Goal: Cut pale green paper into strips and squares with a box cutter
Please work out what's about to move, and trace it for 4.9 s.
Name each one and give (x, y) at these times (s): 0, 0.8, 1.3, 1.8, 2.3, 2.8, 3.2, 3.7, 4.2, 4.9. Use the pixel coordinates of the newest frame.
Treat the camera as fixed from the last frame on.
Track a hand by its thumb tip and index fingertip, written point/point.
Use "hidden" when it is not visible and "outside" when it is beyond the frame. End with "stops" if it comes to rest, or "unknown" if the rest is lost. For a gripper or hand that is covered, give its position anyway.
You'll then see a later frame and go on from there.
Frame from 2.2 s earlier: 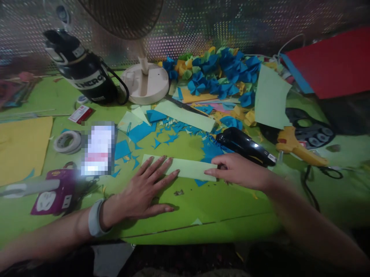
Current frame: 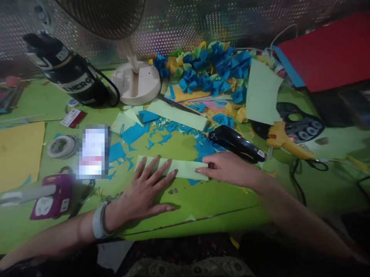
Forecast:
folded pale green paper strip: (175, 167) (174, 167) (174, 167) (175, 167) (175, 167) (173, 165) (166, 163) (159, 156) (147, 157) (156, 155)
right hand: (197, 168)/(214, 174) (199, 171)/(215, 175) (200, 171)/(211, 171) (201, 163)/(211, 170) (203, 149)/(210, 155) (179, 205)/(175, 162) (186, 199)/(179, 160) (194, 181)/(193, 149) (146, 168)/(161, 165) (181, 163)/(199, 159)

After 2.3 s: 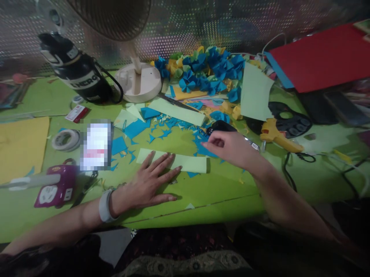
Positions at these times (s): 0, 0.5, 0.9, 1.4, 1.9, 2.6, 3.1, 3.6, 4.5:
folded pale green paper strip: (175, 161) (173, 159) (167, 157) (160, 150) (148, 151) (157, 150) (158, 149) (158, 146) (152, 147)
left hand: (175, 200)/(182, 167) (176, 197)/(183, 167) (155, 187)/(161, 158) (145, 185)/(146, 156) (147, 183)/(147, 155) (146, 183)/(147, 155) (144, 179)/(146, 153) (167, 153)/(153, 161) (136, 159)/(119, 165)
right hand: (202, 143)/(208, 149) (179, 197)/(175, 156) (185, 191)/(178, 155) (193, 174)/(192, 144) (147, 162)/(162, 159) (181, 157)/(198, 154) (194, 151)/(205, 153) (176, 153)/(190, 153) (174, 153)/(190, 151)

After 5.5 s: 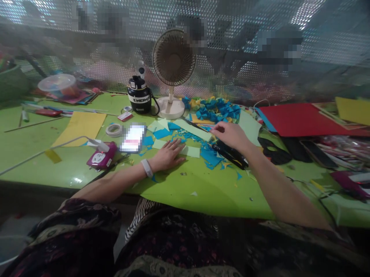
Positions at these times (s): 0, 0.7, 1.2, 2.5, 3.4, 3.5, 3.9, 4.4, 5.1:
black and yellow box cutter: (198, 126) (198, 127) hidden (218, 159) (218, 159) (217, 159) (217, 159) (217, 159) (215, 162)
right hand: (210, 131)/(212, 133) (196, 130)/(198, 126) unknown

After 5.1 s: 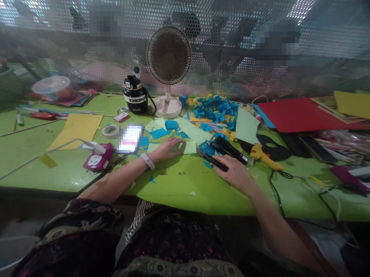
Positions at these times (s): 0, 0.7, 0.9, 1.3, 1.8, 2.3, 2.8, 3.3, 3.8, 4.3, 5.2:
black and yellow box cutter: (213, 160) (212, 161) (212, 160) (216, 156) (213, 160) (211, 160) (221, 154) (212, 158) (207, 159) (208, 160) (204, 162)
left hand: (181, 153)/(185, 142) (185, 153)/(186, 138) (184, 153)/(186, 138) (183, 154)/(185, 140) (184, 155)/(186, 142) (185, 156)/(188, 141) (186, 153)/(188, 140) (187, 156)/(190, 140) (185, 171)/(189, 151) (187, 170)/(189, 151) unknown
right hand: (215, 165)/(211, 157) (214, 165)/(209, 157) (214, 164)/(210, 156) (217, 161)/(214, 153) (214, 164)/(210, 156) (212, 165)/(208, 159) (219, 159)/(217, 152) (213, 162)/(209, 154) (210, 163)/(206, 156) (211, 163)/(205, 158) (205, 164)/(200, 160)

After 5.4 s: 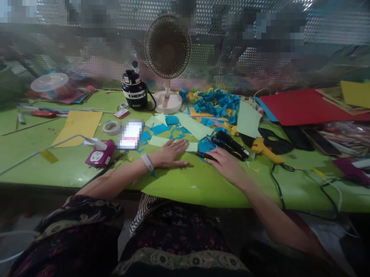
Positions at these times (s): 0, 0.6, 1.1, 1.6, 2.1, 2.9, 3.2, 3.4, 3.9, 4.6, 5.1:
folded pale green paper strip: (173, 144) (177, 147) (177, 146) (178, 146) (179, 147) (177, 147) (177, 147) (179, 147) stops
black and yellow box cutter: (206, 156) (209, 156) (204, 156) (200, 155) (203, 155) (194, 155) (191, 156) (193, 155) (197, 155) (188, 156) (186, 158)
left hand: (190, 165)/(190, 144) (184, 169)/(187, 148) (185, 169)/(187, 148) (185, 170)/(186, 145) (174, 159)/(180, 143) (172, 167)/(177, 146) (172, 167)/(177, 146) (176, 168)/(180, 146) (164, 157)/(173, 147) (165, 165)/(173, 147) unknown
right hand: (208, 159)/(202, 155) (210, 158)/(206, 154) (206, 158)/(201, 155) (201, 159)/(197, 155) (203, 158)/(200, 154) (195, 158)/(191, 154) (191, 158)/(186, 154) (194, 158)/(190, 154) (196, 158)/(192, 154) (189, 159)/(185, 155) (184, 161)/(179, 156)

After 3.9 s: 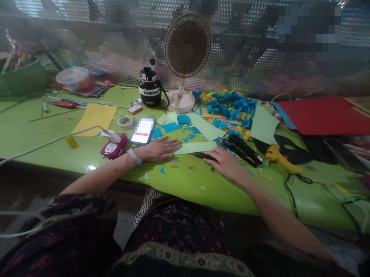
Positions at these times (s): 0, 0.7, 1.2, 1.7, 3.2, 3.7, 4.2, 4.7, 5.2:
folded pale green paper strip: (190, 148) (190, 148) (191, 148) (192, 149) (207, 129) (204, 121) (201, 119) (210, 115) (208, 118)
pale green paper strip: (206, 128) (206, 128) (206, 128) (206, 128) (206, 128) (205, 120) (201, 118) (211, 115) (209, 119)
black and yellow box cutter: (206, 156) (197, 156) (195, 158) (194, 164) (199, 167) stops
left hand: (173, 155)/(182, 146) (174, 163)/(183, 146) unknown
right hand: (206, 159)/(201, 155) (198, 160)/(194, 155) (193, 160)/(188, 156) (193, 163)/(190, 158) (198, 130)/(204, 120) (202, 123)/(205, 119) (202, 124)/(204, 121) (209, 115)/(211, 114) (208, 114)/(211, 112)

